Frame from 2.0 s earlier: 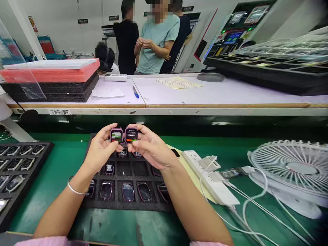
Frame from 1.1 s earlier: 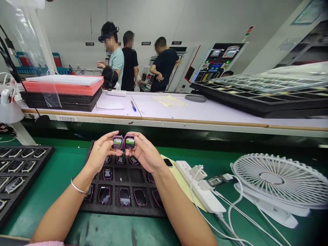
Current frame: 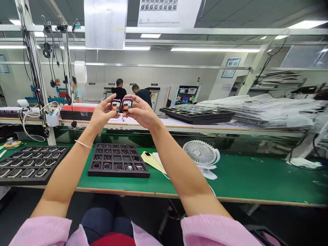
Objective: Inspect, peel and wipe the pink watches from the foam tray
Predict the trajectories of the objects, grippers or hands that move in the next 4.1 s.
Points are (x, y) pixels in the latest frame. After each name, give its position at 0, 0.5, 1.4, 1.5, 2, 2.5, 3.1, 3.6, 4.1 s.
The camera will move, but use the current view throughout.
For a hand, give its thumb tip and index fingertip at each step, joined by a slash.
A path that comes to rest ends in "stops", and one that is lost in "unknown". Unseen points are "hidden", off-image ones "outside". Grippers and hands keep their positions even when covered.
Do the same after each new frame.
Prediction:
pink smartwatch: (116, 106) (113, 108) (118, 129) (119, 129) (120, 132) (120, 132) (119, 130) hidden hidden
pink smartwatch: (127, 105) (123, 108) (125, 127) (126, 128) (126, 130) (126, 131) (128, 129) hidden hidden
left hand: (118, 113)/(116, 94) (118, 114)/(114, 99) (122, 130)/(120, 123) (122, 130)/(121, 124) (123, 132)/(121, 127) (122, 132)/(121, 127) (119, 129)/(118, 124) unknown
right hand: (128, 111)/(125, 98) (124, 113)/(121, 102) (125, 130)/(124, 124) (126, 130)/(125, 125) (127, 134)/(125, 128) (126, 132)/(125, 128) (129, 130)/(128, 126) unknown

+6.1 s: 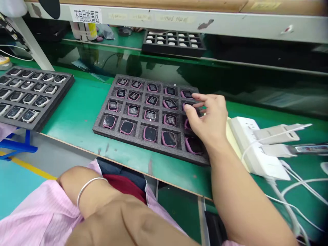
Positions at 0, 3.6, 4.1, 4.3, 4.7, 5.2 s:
pink smartwatch: (188, 124) (188, 124) (188, 124) (188, 124) (188, 124) (194, 117)

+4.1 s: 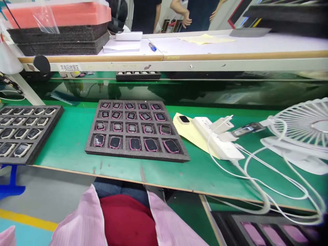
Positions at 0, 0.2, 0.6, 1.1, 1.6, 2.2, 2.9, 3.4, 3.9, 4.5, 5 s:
pink smartwatch: (98, 140) (98, 140) (98, 140) (104, 137) (117, 122) (122, 123) (111, 137) (123, 145) (121, 142) (125, 145) (125, 145)
pink smartwatch: (165, 130) (165, 130) (165, 130) (163, 126) (131, 121) (131, 125) (123, 141) hidden hidden hidden hidden

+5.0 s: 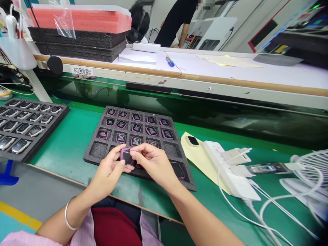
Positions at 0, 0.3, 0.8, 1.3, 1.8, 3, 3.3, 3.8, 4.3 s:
pink smartwatch: (127, 156) (126, 156) (126, 156) (125, 155) (116, 152) (104, 150) (107, 148) (112, 146) (114, 145)
pink smartwatch: hidden hidden hidden hidden hidden (129, 149) (134, 151) (137, 148) (135, 147)
left hand: (128, 160)/(126, 146) (127, 160)/(124, 145) (129, 160)/(125, 146) (128, 158)/(125, 144) (123, 155)/(117, 142) (106, 142)/(105, 135) (116, 150)/(108, 139) (117, 142)/(114, 134) (121, 150)/(116, 132)
right hand: (130, 152)/(129, 153) (130, 151)/(129, 153) (129, 151)/(129, 153) (130, 152)/(133, 148) (131, 151)/(131, 147) (131, 149)/(126, 141) (134, 144)/(130, 141) (136, 142)/(132, 140) (132, 150)/(131, 139)

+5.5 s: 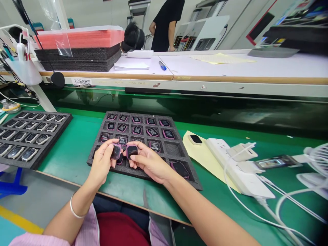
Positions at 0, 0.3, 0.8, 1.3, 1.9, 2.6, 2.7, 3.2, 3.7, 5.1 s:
pink smartwatch: (116, 152) (117, 152) (117, 149) (115, 151) (117, 150) (129, 132) (129, 128) (125, 134) (127, 136) (155, 162)
pink smartwatch: (132, 152) (132, 152) (132, 152) (132, 153) (132, 152) (146, 136) (145, 135) (138, 139) stops
left hand: (117, 142)/(118, 141) (117, 143)/(118, 142) (122, 150)/(118, 138) (124, 148)/(118, 142) (120, 146)/(117, 141) (136, 140)/(132, 124) (139, 135)/(135, 124) (132, 138)/(130, 127) (133, 139)/(131, 128) (163, 180)/(175, 161)
right hand: (129, 157)/(127, 145) (129, 158)/(127, 146) (129, 158)/(127, 145) (129, 158)/(127, 146) (129, 158)/(127, 146) (149, 137)/(143, 127) (150, 135)/(143, 125) (140, 141)/(136, 131) stops

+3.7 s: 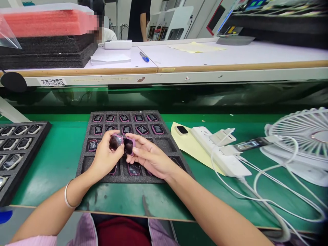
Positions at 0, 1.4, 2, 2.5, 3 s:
pink smartwatch: (116, 142) (159, 201) hidden hidden hidden
pink smartwatch: (128, 146) (128, 145) (126, 148) (127, 149) (127, 152)
right hand: (132, 149)/(126, 136) (132, 149)/(128, 137) (132, 150)/(127, 138) (129, 152)/(126, 139) (126, 155)/(125, 141)

